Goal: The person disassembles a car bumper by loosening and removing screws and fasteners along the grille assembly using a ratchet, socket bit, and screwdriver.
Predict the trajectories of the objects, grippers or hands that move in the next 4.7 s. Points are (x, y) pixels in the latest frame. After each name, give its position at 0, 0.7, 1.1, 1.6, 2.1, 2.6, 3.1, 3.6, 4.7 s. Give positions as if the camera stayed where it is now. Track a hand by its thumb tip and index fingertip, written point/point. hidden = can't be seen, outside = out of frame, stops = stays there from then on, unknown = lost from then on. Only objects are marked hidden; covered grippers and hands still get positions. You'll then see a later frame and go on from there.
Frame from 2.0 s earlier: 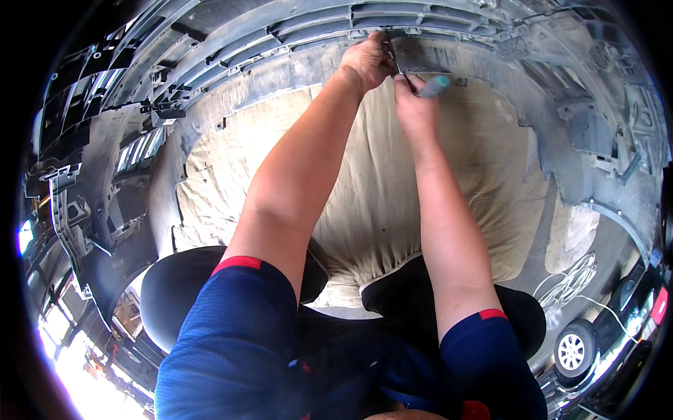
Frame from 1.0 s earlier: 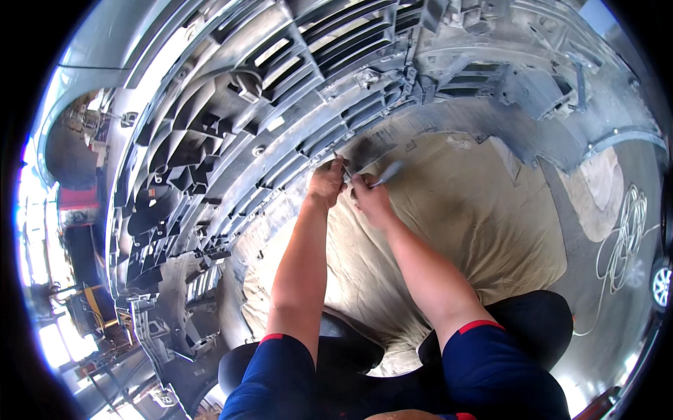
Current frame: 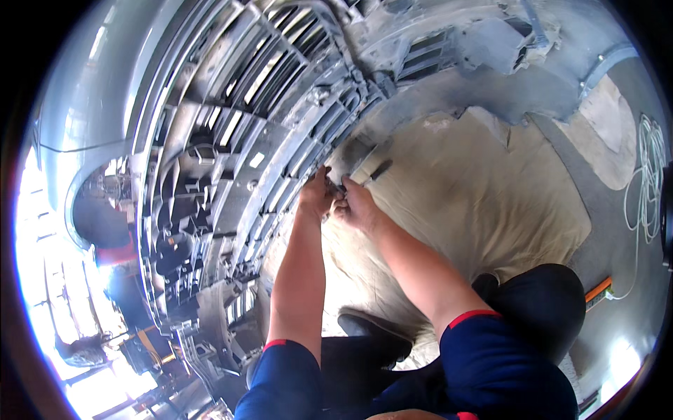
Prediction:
teal-handled ratchet with extension bit: (360, 185) (356, 185) (353, 186) (348, 197) (359, 188) (362, 181) (361, 177) (354, 187) (361, 176)
left hand: (330, 170)/(332, 169) (331, 159)/(340, 162) (329, 194)/(333, 195) (344, 345)/(338, 338) (342, 343)/(335, 336) stops
right hand: (342, 177)/(341, 191) (346, 177)/(345, 185) (346, 177)/(346, 180) (344, 179)/(346, 179) (342, 181)/(340, 183) (350, 174)/(346, 178) (350, 171)/(343, 176) (342, 176)/(345, 173) (339, 180)/(338, 180)

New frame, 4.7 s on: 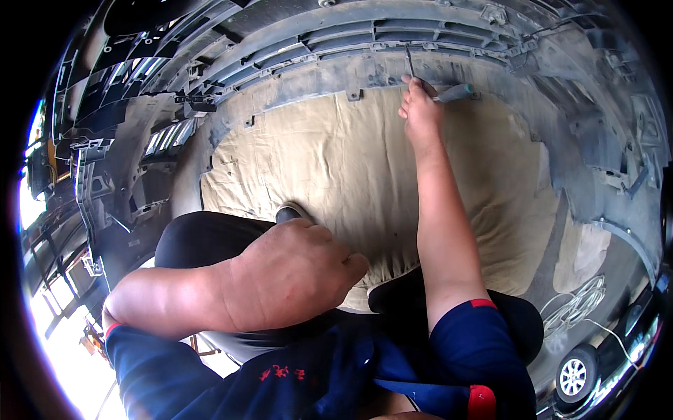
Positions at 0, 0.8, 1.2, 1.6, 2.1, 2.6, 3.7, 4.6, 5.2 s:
teal-handled ratchet with extension bit: (431, 97) (426, 93) (419, 96) (411, 133) (362, 133) (353, 138) (353, 135) (348, 132) (334, 132)
left hand: (336, 283)/(336, 271) (335, 277)/(338, 264) (300, 201)/(318, 205) (298, 109)/(308, 111) (285, 97)/(299, 95) (272, 92)/(284, 92) (275, 90)/(294, 90) (270, 93)/(287, 92) (279, 89)/(294, 90)
right hand: (409, 80)/(404, 79) (411, 80)/(401, 81) (410, 84)/(409, 87) (389, 114)/(384, 115) (336, 118)/(330, 120) (326, 125)/(320, 122) (322, 127)/(314, 129) (319, 125)/(310, 128) (316, 125)/(316, 124)

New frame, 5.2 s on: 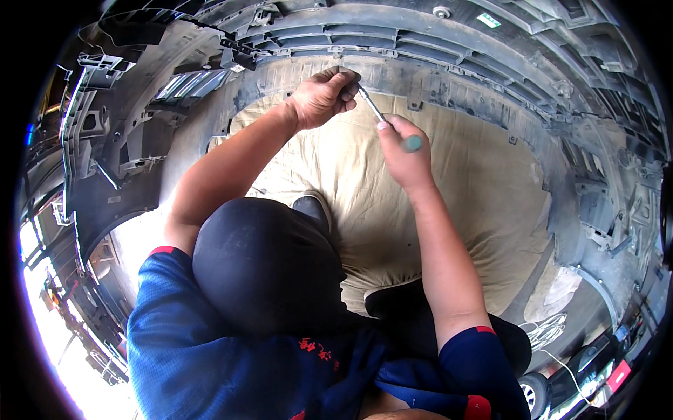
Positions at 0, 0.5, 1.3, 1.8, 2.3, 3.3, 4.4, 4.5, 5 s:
teal-handled ratchet with extension bit: (397, 136) (406, 137) (379, 117) (377, 113) (374, 119) (371, 113) (373, 112) (375, 112) (381, 113)
left hand: (350, 72)/(360, 78) (359, 73)/(364, 80) (360, 55)/(369, 59) (360, 55)/(369, 59) (371, 65)/(373, 81) (371, 63)/(370, 75) (370, 54)/(373, 65) (373, 56)/(375, 67) (373, 49)/(375, 64)
right hand: (382, 124)/(378, 122) (379, 122)/(375, 119) (358, 96)/(350, 97) (362, 95)/(354, 97) (367, 93)/(356, 98) (367, 92)/(355, 98) (367, 89)/(359, 90) (371, 90)/(358, 91) (372, 90)/(364, 98)

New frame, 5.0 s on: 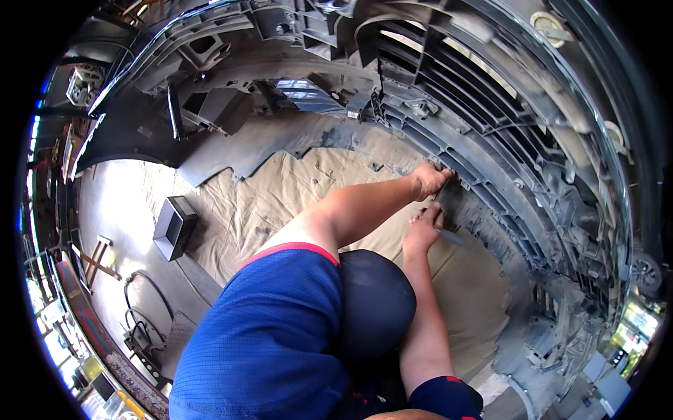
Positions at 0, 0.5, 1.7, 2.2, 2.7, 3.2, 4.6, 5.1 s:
left hand: (455, 171)/(448, 181) (461, 177)/(454, 181) (454, 175)/(448, 178) (453, 174)/(449, 177) (449, 173)/(449, 179) (417, 147)/(435, 168) (413, 159)/(419, 168) (414, 159)/(421, 168)

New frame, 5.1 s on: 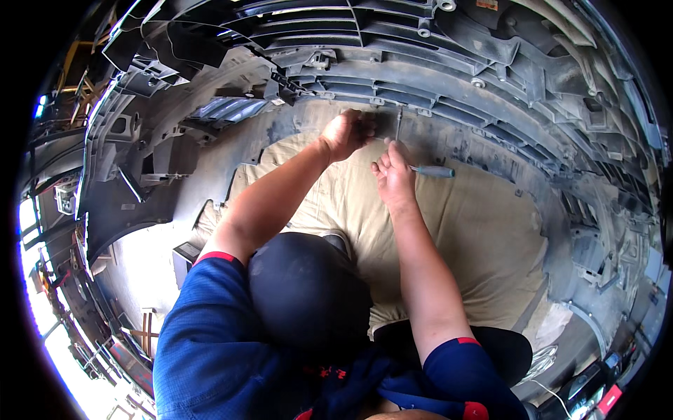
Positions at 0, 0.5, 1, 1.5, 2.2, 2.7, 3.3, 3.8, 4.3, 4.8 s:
teal-handled ratchet with extension bit: (408, 167) (409, 167) (403, 185) (407, 196) (408, 195) (352, 168) (307, 158) (300, 156) (297, 155) (308, 158)
left hand: (359, 112)/(370, 117) (355, 112)/(368, 114) (364, 122)/(368, 123) (389, 123)/(400, 130) (383, 127)/(389, 135) (338, 108)/(346, 116) (301, 95)/(318, 101) (306, 96)/(317, 102) stops
right hand: (392, 141)/(385, 141) (393, 141)/(385, 140) (390, 162)/(383, 162) (397, 178)/(389, 176) (394, 178)/(390, 180) (335, 158)/(330, 156) (286, 157)/(297, 144) (281, 154)/(291, 146) (279, 159)/(287, 152) (301, 154)/(296, 153)

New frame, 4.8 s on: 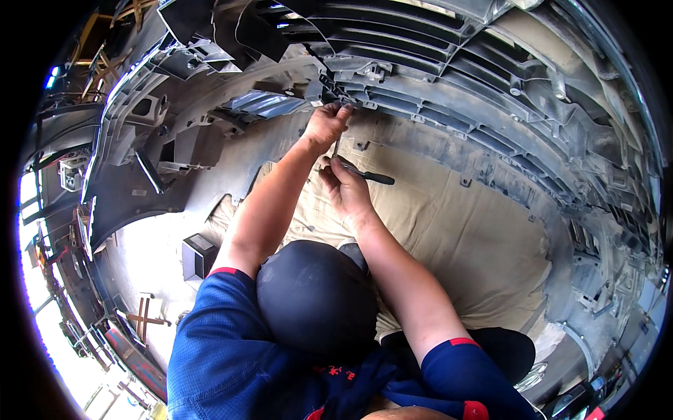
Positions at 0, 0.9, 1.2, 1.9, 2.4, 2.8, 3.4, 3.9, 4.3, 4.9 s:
teal-handled ratchet with extension bit: (343, 165) (337, 163) (340, 163) (347, 157) (346, 163) (351, 164) (351, 166) (369, 165) (380, 157) (384, 168)
left hand: (351, 105)/(354, 111) (350, 129)/(339, 139) (333, 141)/(342, 146) (345, 148)/(353, 159) (341, 141)/(347, 155) (343, 139)/(349, 154) (345, 139)/(344, 153) (348, 134)/(358, 151) (354, 133)/(358, 145) (352, 136)/(363, 148)
right hand: (336, 160)/(331, 158) (346, 158)/(331, 162) (346, 157)/(330, 160) (342, 123)/(356, 138) (347, 113)/(348, 127) (351, 105)/(350, 115) (357, 105)/(355, 118) (380, 136)/(379, 149) (388, 145)/(382, 149) (390, 153)/(394, 153)

